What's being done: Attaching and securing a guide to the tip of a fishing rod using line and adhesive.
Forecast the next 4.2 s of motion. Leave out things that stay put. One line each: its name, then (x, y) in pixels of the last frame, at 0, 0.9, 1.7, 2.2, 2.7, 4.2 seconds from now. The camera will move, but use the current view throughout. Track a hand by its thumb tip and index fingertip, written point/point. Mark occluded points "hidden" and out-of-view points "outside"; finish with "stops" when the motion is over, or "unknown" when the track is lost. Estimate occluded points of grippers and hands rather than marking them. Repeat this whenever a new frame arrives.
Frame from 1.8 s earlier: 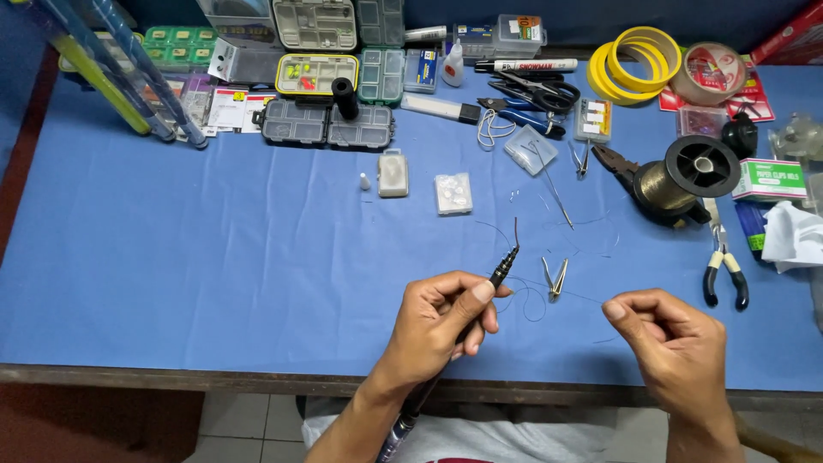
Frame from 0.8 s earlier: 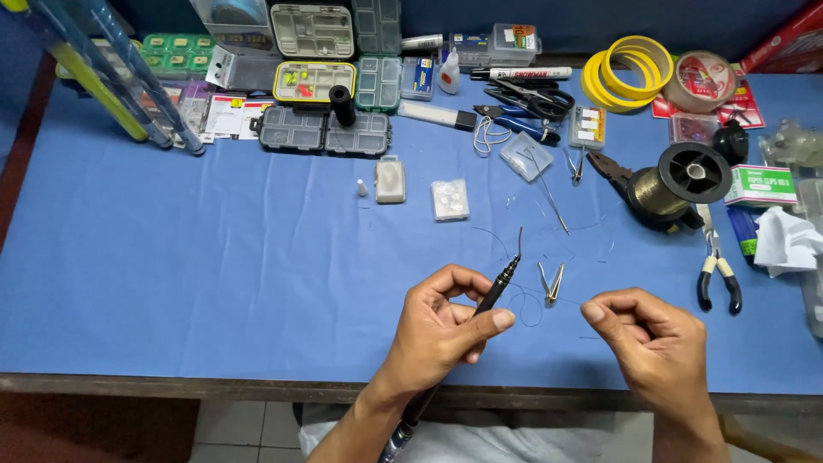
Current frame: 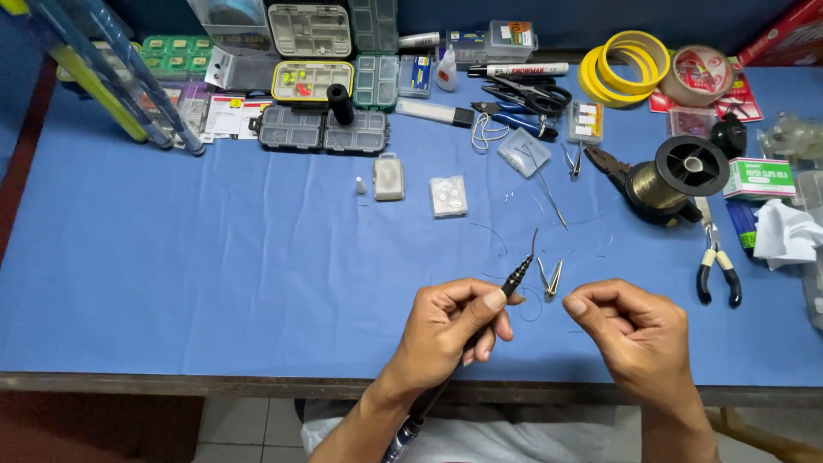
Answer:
black telescopic fishing rod: (455, 356) (464, 359) (462, 366) (471, 372) (449, 357) (449, 365)
thin fishing line: (547, 296) (544, 292) (541, 286) (546, 292) (532, 288) (532, 293)
left hand: (500, 296)/(519, 304) (518, 314)/(522, 276) (514, 316)/(523, 284) (527, 315)/(529, 287) (498, 303)/(503, 267) (510, 308)/(516, 301)
right hand: (571, 301)/(570, 309) (561, 300)/(558, 308) (559, 294)/(547, 297) (565, 291)/(552, 297) (553, 305)/(552, 297) (551, 306)/(552, 300)

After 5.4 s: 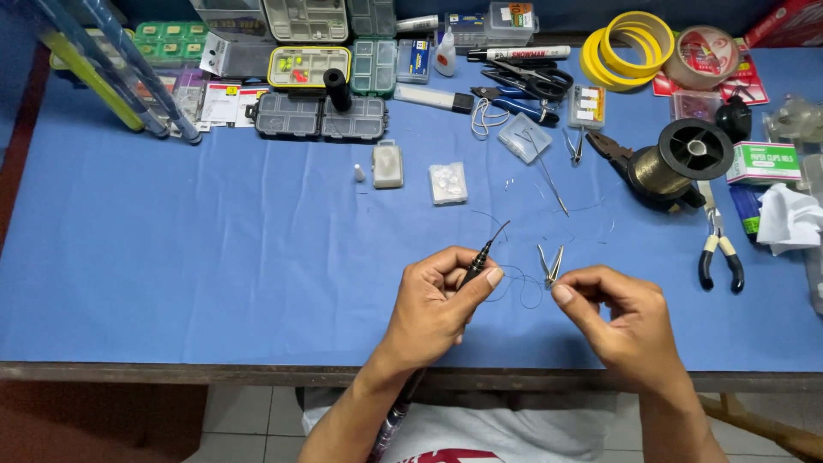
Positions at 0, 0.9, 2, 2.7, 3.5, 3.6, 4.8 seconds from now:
black telescopic fishing rod: (431, 350) (415, 339) stops
long metal needle: (552, 181) (554, 173) (538, 194) (505, 207) (498, 205) (498, 205) (523, 181)
left hand: (498, 273)/(494, 281) (472, 266)/(473, 261) stops
right hand: (558, 292)/(557, 296) (556, 173)/(560, 177) (533, 191)/(533, 191) (507, 207)/(507, 209) (501, 211)/(501, 211) (500, 210)/(500, 211) (525, 182)/(535, 189)

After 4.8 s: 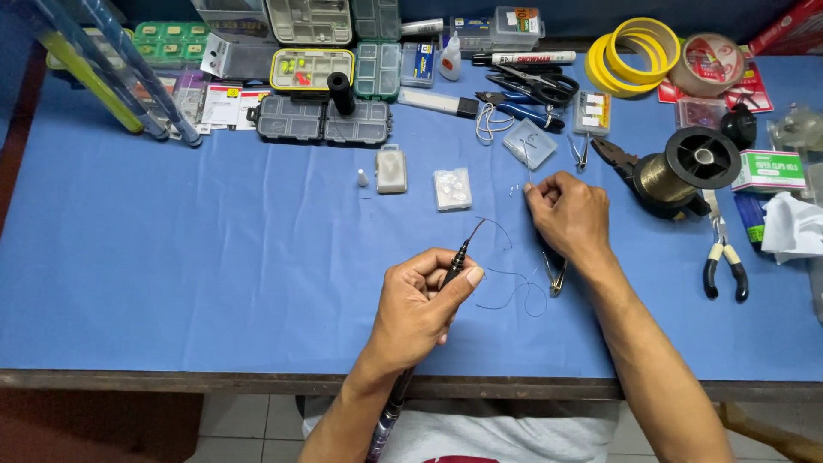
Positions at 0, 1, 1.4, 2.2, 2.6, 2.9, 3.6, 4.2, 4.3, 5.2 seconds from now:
black telescopic fishing rod: (419, 345) (419, 347) (418, 346) (412, 325) (415, 325) (418, 326) (420, 326) (455, 335) stops
long metal needle: (529, 188) (541, 177) (531, 181) (517, 146) stops
white glue bottle: (450, 60) (450, 60) (450, 60) (443, 54) (496, 48) (554, 32) outside (504, 192) (503, 192) (497, 191)
left hand: (477, 274)/(476, 271) (476, 276)/(476, 273) (474, 274)/(475, 272) (468, 261)/(468, 267) (471, 262)/(469, 269) (475, 263)/(474, 267) (475, 260)/(474, 268) (521, 279)/(517, 288) stops
right hand: (530, 189)/(539, 195) (538, 179)/(548, 189) (536, 155)/(556, 166) (445, 52)/(456, 71) (511, 64)/(510, 69) (564, 52)/(561, 40) (715, 2)/(706, 20) (495, 208)/(497, 199) (494, 208)/(494, 195) (487, 207)/(494, 197)

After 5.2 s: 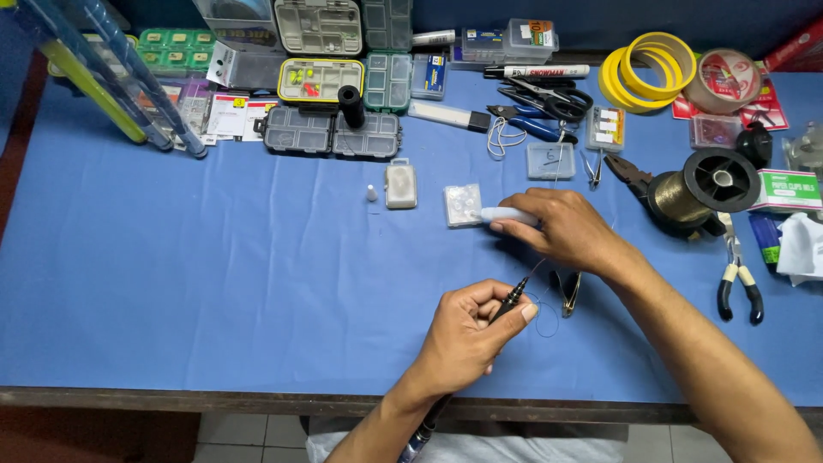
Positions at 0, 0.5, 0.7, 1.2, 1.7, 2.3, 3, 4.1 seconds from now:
black telescopic fishing rod: (464, 364) (464, 365) (463, 365) (462, 367) (460, 366) (461, 364) (457, 355) (443, 365)
long metal needle: (556, 183) (556, 183) (556, 183) (556, 183) (556, 183) (556, 183) (556, 183) (562, 210)
white glue bottle: (512, 217) (510, 217) (515, 216) (497, 241) (499, 258) (510, 120) (472, 62) (475, 70)
left hand: (533, 308)/(527, 316) (532, 308)/(528, 316) (531, 308)/(526, 316) (531, 310)/(526, 318) (528, 307)/(518, 319) (528, 309)/(523, 315) (519, 302)/(514, 308) (506, 301)/(503, 307)
right hand: (497, 227)/(504, 216) (495, 228)/(500, 215) (502, 226)/(505, 213) (494, 252)/(491, 233) (494, 267)/(490, 253) (506, 127)/(510, 124) (460, 77)/(473, 74) (546, 205)/(557, 215)

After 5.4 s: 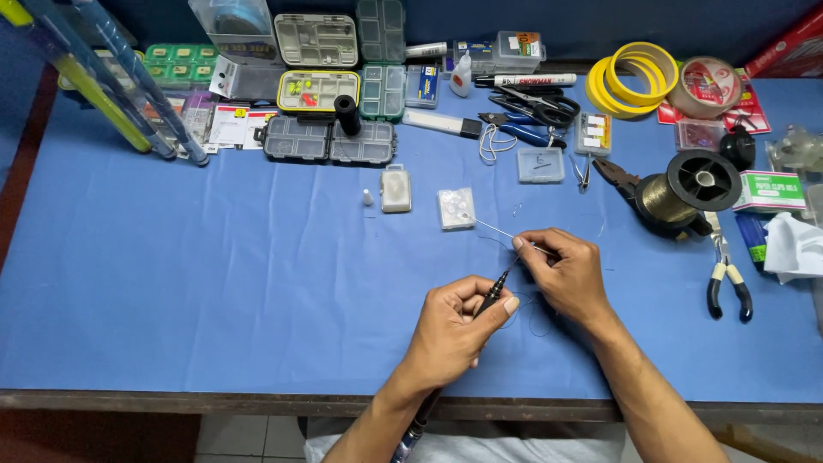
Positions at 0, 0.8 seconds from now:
long metal needle: (509, 235) (555, 275)
left hand: (514, 301)/(510, 308) (496, 294)/(493, 303)
right hand: (518, 243)/(516, 243) (589, 292)/(584, 294)

